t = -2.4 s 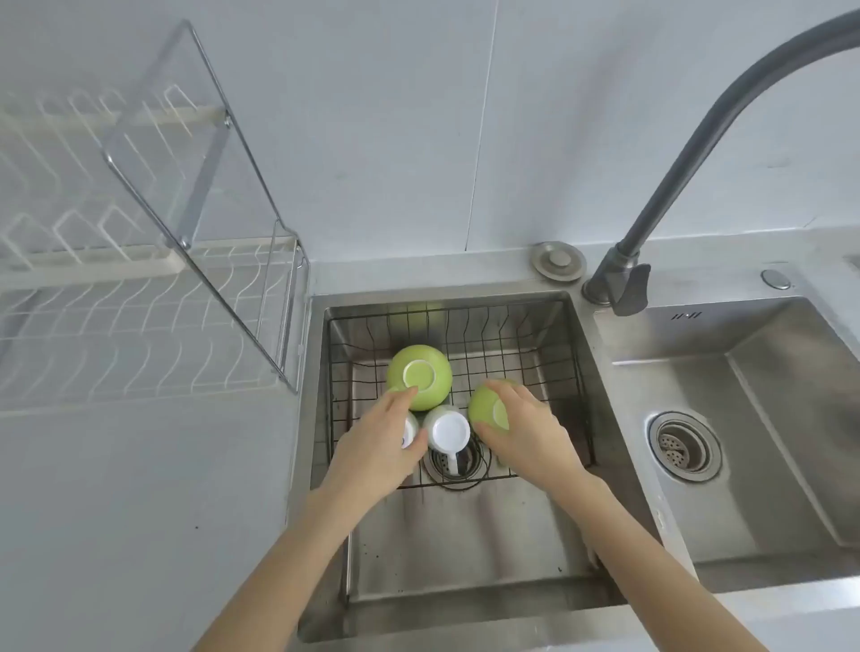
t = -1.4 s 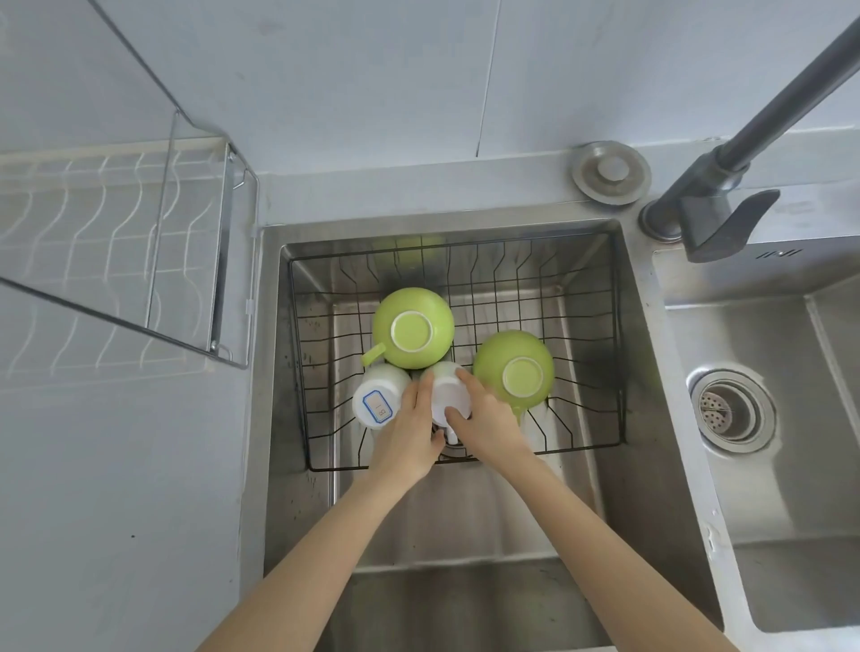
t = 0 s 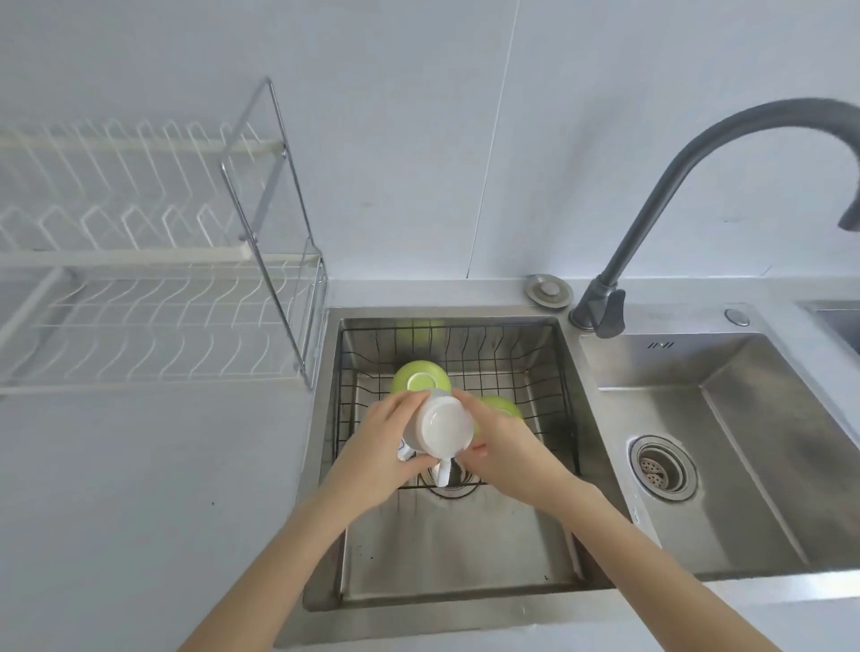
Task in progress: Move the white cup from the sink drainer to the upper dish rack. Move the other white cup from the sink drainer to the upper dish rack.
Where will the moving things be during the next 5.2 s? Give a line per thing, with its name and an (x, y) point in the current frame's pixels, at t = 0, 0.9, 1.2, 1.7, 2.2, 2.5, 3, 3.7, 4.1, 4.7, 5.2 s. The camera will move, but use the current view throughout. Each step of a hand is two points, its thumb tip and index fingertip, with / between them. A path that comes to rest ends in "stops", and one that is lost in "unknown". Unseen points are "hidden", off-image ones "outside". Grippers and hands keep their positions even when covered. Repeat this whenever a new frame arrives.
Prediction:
plain white cup: (441, 425) (233, 400) (134, 307) (34, 98) (134, 132) (163, 176) (157, 191) (175, 200) stops
left hand: (442, 449)/(436, 382) (198, 454)/(221, 334) (74, 381)/(101, 230) outside (121, 126)/(129, 79) (145, 175)/(155, 134) (129, 188)/(145, 157) (100, 132)/(109, 78) (159, 117)/(147, 7) (364, 243)/(347, 144) (392, 352)/(361, 282)
right hand: (452, 443)/(441, 388) (260, 416)/(253, 319) (178, 334)/(179, 210) (71, 119)/outside (137, 136)/(138, 71) (160, 178)/(163, 123) (156, 196)/(171, 146) (155, 135)/(125, 59) (250, 150)/(219, 39) (419, 265)/(412, 161) (434, 366)/(443, 286)

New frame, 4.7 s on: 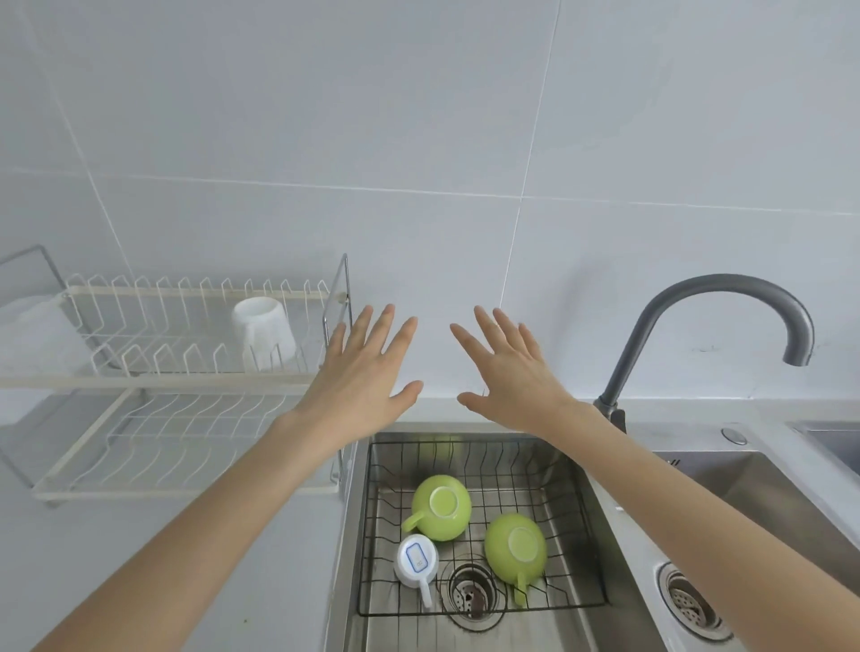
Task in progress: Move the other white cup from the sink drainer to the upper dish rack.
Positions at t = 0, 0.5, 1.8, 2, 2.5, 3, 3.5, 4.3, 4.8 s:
white cup with blue label: (417, 559) (417, 559) (415, 567) (416, 567) (431, 557) (451, 538) (468, 520) (383, 496) (264, 444)
left hand: (421, 374)/(412, 307) (431, 462)/(405, 402) (416, 545)/(420, 546) (417, 549)/(423, 547) (426, 563)/(427, 525) (459, 565)/(452, 508) (501, 561)/(476, 503) (372, 543)/(368, 478) (185, 486)/(218, 421)
right hand: (458, 390)/(454, 316) (465, 476)/(471, 406) (421, 552)/(430, 537) (425, 549)/(431, 536) (443, 532)/(441, 528) (474, 517)/(468, 542) (505, 543)/(482, 497) (393, 525)/(397, 476) (228, 471)/(254, 420)

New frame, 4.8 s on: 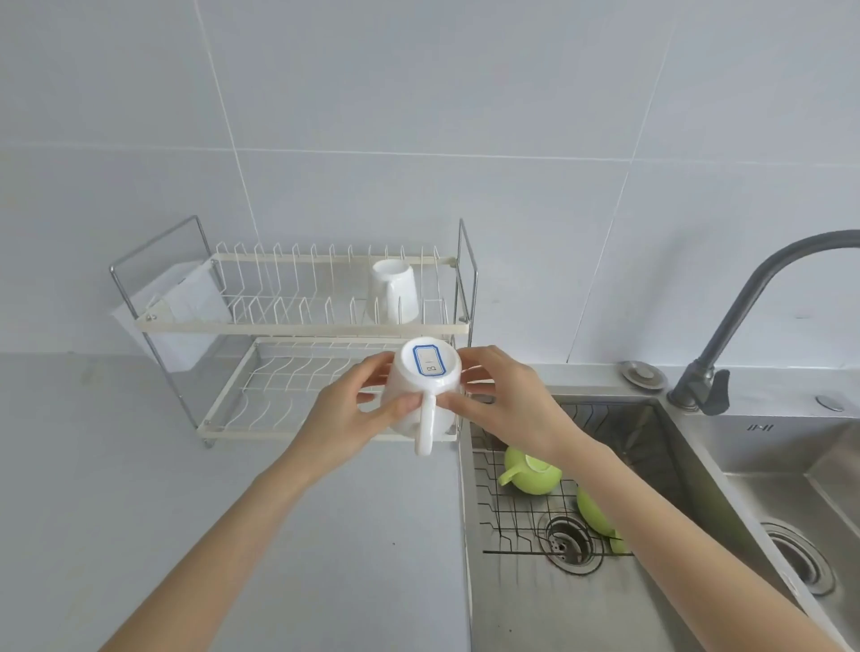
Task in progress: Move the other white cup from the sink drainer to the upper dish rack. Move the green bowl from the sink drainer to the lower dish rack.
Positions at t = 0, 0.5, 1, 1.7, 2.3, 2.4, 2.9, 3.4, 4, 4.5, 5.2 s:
white cup with blue label: (425, 383) (343, 273) (302, 234) (295, 285) (293, 286) (293, 285) (302, 291) stops
left hand: (418, 398)/(413, 353) (335, 277)/(336, 252) (295, 239)/(296, 220) (289, 286)/(293, 265) (285, 285)/(295, 265) (283, 290)/(286, 262) (289, 230)/(283, 190) (422, 223)/(407, 154) (603, 277)/(579, 200) (649, 325)/(619, 260) (641, 417)/(604, 379)
right hand: (433, 393)/(438, 354) (351, 276)/(364, 245) (302, 236)/(317, 210) (293, 283)/(308, 255) (292, 283)/(306, 255) (295, 283)/(307, 254) (334, 251)/(335, 212) (468, 245)/(470, 172) (638, 296)/(637, 223) (683, 340)/(681, 276) (661, 432)/(660, 395)

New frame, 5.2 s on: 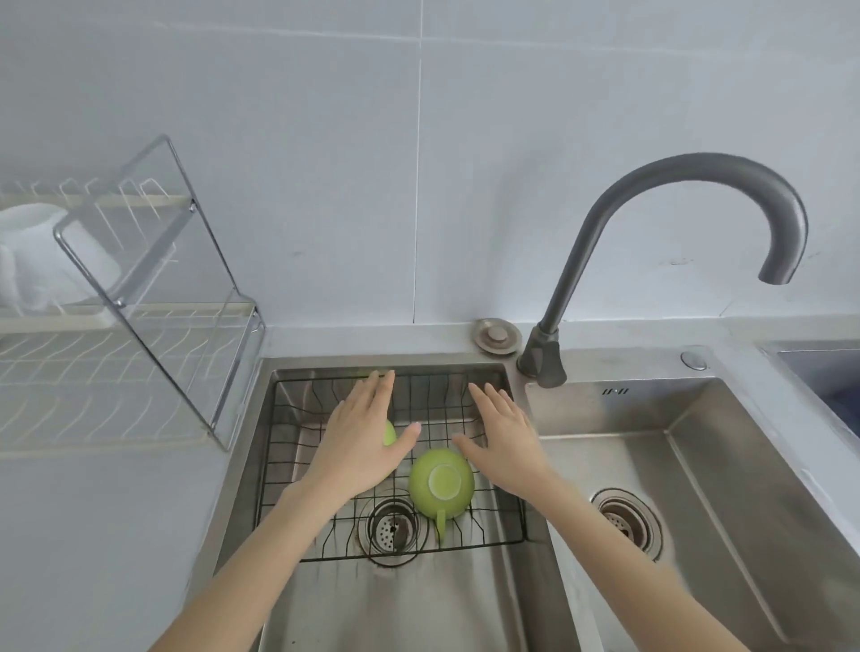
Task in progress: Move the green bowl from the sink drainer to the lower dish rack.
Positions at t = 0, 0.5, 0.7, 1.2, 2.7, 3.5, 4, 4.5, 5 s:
green bowl with handle: (441, 484) (441, 484) (441, 482) (442, 488) (373, 484) (143, 525) (99, 459) (149, 381) (169, 375)
left hand: (419, 417)/(391, 363) (429, 456)/(408, 428) (433, 471)/(417, 452) (436, 482)/(425, 471) (347, 542)/(328, 460) (62, 589)/(68, 486) (26, 517)/(38, 416) (103, 415)/(113, 348) (133, 403)/(146, 350)
right hand: (452, 430)/(471, 377) (454, 464)/(467, 439) (453, 477)/(460, 462) (457, 477)/(470, 459) (367, 540)/(402, 459) (83, 583)/(168, 490) (39, 486)/(124, 418) (112, 390)/(173, 352) (140, 375)/(197, 346)

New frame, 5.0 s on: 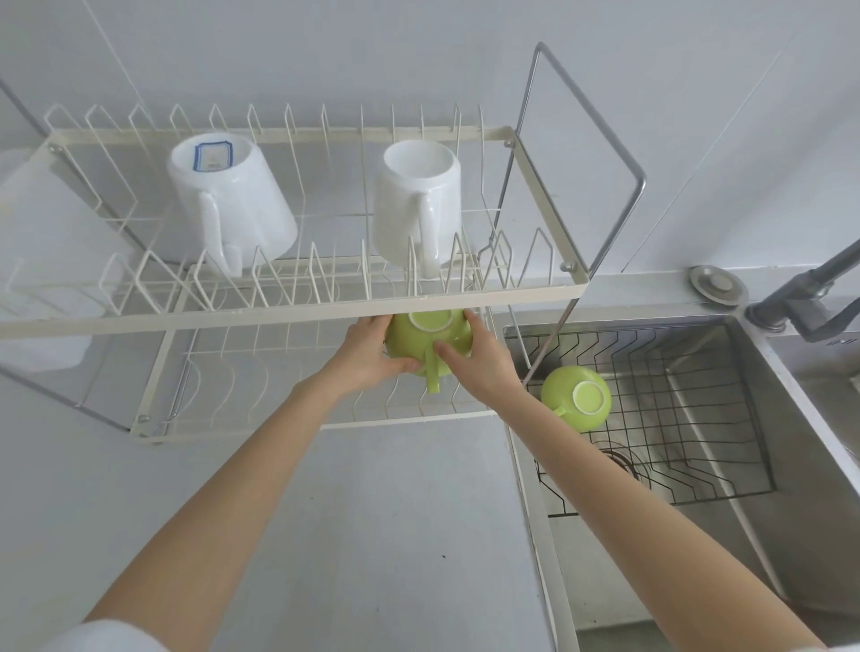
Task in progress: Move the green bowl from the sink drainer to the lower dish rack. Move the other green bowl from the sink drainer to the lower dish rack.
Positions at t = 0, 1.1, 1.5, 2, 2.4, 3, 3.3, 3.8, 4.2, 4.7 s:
green bowl with handle: (576, 398) (576, 398) (576, 398) (576, 398) (576, 398) (576, 398) (581, 395) (571, 399) (581, 408) (615, 416)
left hand: (422, 368)/(405, 310) (406, 393)/(388, 335) (466, 483)/(448, 406) (599, 489)/(569, 417) (652, 460)/(612, 402) (619, 414)/(585, 378) (596, 394)/(561, 368) (586, 389)/(549, 368) (596, 399)/(562, 377) (634, 407)/(591, 376)
right hand: (436, 340)/(466, 305) (448, 397)/(464, 340) (507, 485)/(516, 407) (630, 496)/(629, 427) (679, 471)/(668, 411) (640, 436)/(631, 394) (616, 422)/(612, 394) (600, 409)/(601, 397) (608, 408)/(604, 407) (657, 406)/(646, 407)

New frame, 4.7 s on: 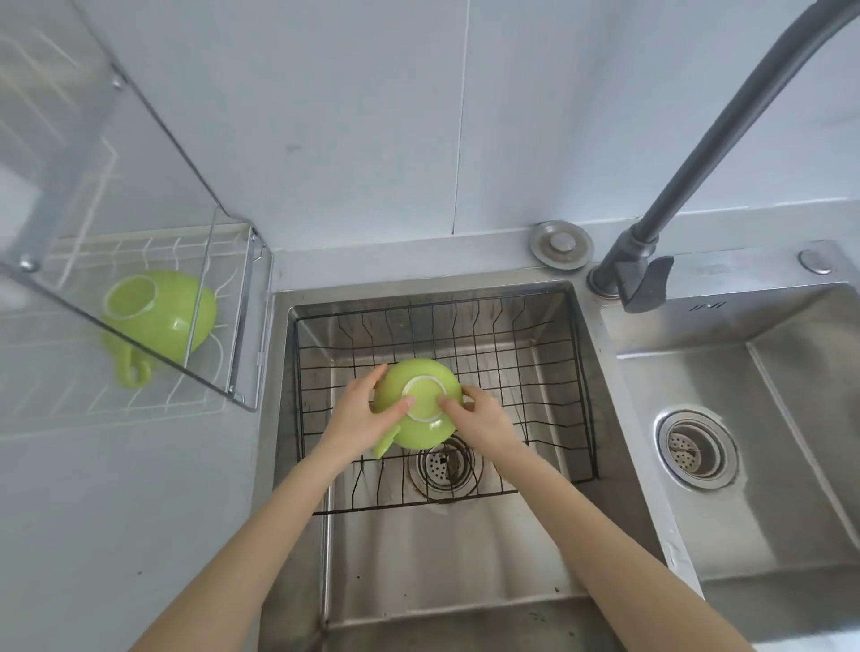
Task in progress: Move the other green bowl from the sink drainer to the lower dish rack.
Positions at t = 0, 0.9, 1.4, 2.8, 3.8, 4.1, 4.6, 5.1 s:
green bowl with handle: (418, 403) (327, 492) (165, 523) (11, 350) (8, 344) (26, 342) (69, 333) (62, 346)
left hand: (414, 398)/(387, 360) (280, 553)/(268, 460) (101, 597)/(102, 492) outside outside outside (43, 352)/(20, 300) (38, 370)/(1, 303)
right hand: (440, 396)/(449, 393) (302, 517)/(359, 438) (87, 588)/(176, 471) outside/(21, 309) (70, 347)/(106, 297) (104, 351)/(138, 293) (122, 356)/(156, 290) (114, 374)/(143, 303)

